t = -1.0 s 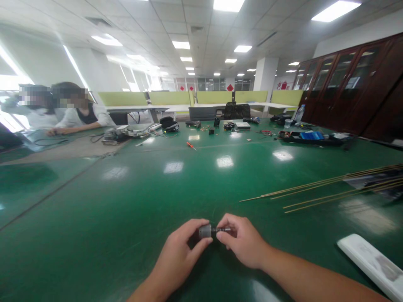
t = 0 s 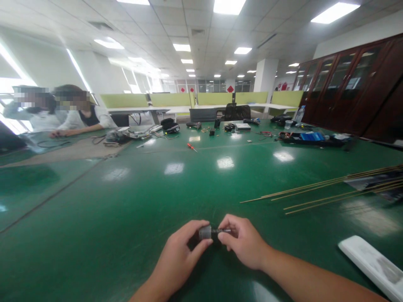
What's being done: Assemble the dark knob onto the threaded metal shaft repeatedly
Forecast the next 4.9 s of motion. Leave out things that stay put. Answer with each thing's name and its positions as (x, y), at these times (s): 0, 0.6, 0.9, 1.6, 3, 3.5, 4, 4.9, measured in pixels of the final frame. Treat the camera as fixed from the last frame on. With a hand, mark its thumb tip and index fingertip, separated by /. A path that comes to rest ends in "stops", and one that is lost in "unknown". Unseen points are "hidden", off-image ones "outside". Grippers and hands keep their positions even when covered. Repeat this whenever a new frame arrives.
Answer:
left hand: (208, 240)/(210, 227) (207, 240)/(209, 227) (208, 240)/(210, 226) (207, 240)/(209, 226) (203, 236)/(205, 222) stops
right hand: (220, 237)/(221, 236) (220, 237)/(221, 236) (219, 237)/(221, 236) (220, 237)/(221, 235) (220, 232)/(222, 231) (221, 231)/(223, 231) stops

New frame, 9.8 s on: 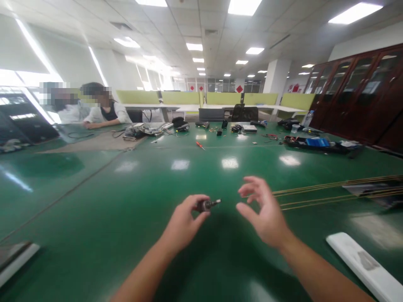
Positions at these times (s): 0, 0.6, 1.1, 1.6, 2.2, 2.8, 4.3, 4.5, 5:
dark knob with grey collar and threaded metal shaft: (206, 205) (216, 219) stops
left hand: (207, 212)/(209, 201) (215, 225)/(218, 214) (216, 223)/(218, 216) (217, 226)/(221, 219) (216, 227)/(220, 219) (215, 226)/(219, 217) stops
right hand: (236, 202)/(239, 184) (225, 228)/(221, 211) (223, 225)/(220, 219) (223, 226)/(221, 222) (222, 226)/(223, 225) stops

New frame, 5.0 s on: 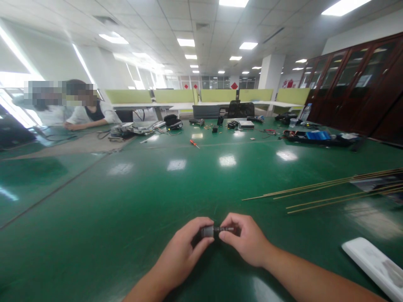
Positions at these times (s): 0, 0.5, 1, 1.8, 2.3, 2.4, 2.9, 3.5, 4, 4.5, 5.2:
dark knob with grey collar and threaded metal shaft: (212, 231) (211, 231) (210, 230) (210, 230) (209, 229) (209, 229) (208, 228) (208, 228) (208, 228) (207, 227) (205, 225)
left hand: (208, 238)/(213, 225) (208, 238)/(213, 226) (208, 238)/(212, 225) (208, 237)/(212, 225) (207, 237)/(211, 224) (206, 237)/(210, 224) (206, 236)/(210, 223) (204, 236)/(208, 223) (204, 235)/(209, 222) (203, 235)/(207, 221) (202, 232)/(206, 220)
right hand: (220, 235)/(223, 235) (221, 235)/(223, 235) (221, 235)/(224, 236) (221, 234)/(224, 233) (222, 234)/(223, 233) (222, 234)/(223, 233) (222, 232)/(223, 232) (221, 231)/(224, 231) (222, 229)/(225, 231) stops

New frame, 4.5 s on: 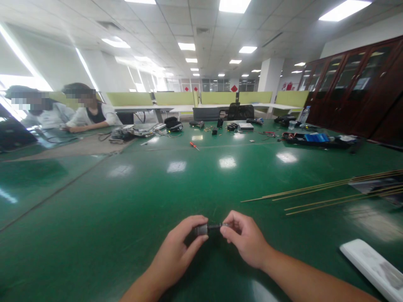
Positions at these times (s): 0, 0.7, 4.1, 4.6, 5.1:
dark knob with grey collar and threaded metal shaft: (206, 229) (204, 227) hidden hidden (168, 219)
right hand: (221, 229)/(224, 232) (221, 229)/(225, 231) (218, 252)/(208, 262) (219, 245)/(208, 262) (218, 235)/(219, 233)

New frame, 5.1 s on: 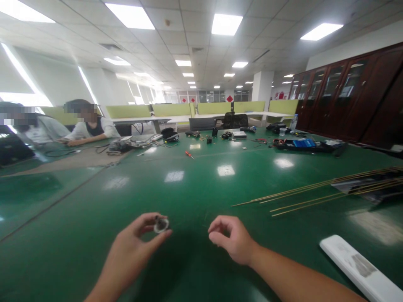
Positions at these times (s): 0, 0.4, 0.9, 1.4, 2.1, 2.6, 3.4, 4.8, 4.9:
dark knob with grey collar and threaded metal shaft: (161, 224) (196, 235) (199, 242) stops
left hand: (168, 229)/(162, 221) (195, 243)/(198, 225) (200, 249)/(202, 237) stops
right hand: (206, 237)/(209, 236) (214, 243)/(210, 215) (214, 246)/(207, 232) (209, 249)/(205, 241) (209, 250)/(205, 245) stops

